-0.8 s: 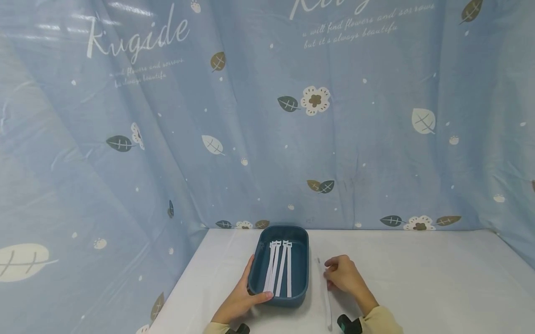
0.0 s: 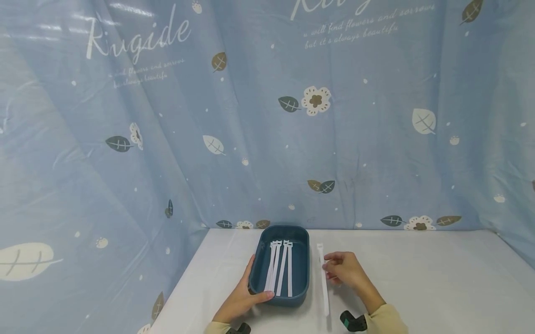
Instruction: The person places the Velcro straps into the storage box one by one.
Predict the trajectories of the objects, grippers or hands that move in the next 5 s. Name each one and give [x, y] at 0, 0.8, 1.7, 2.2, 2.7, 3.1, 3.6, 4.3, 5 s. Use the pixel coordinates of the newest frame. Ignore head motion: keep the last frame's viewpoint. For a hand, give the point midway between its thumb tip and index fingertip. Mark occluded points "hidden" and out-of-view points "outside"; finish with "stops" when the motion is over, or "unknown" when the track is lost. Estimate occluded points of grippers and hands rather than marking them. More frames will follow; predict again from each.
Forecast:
white Velcro strap: [324, 279] [319, 267] [312, 258] [308, 255] [304, 254] [303, 254] [301, 255] [298, 256] [298, 267]
right hand: [323, 267] [321, 255] [314, 247] [310, 245] [307, 244] [306, 244] [302, 245] stops

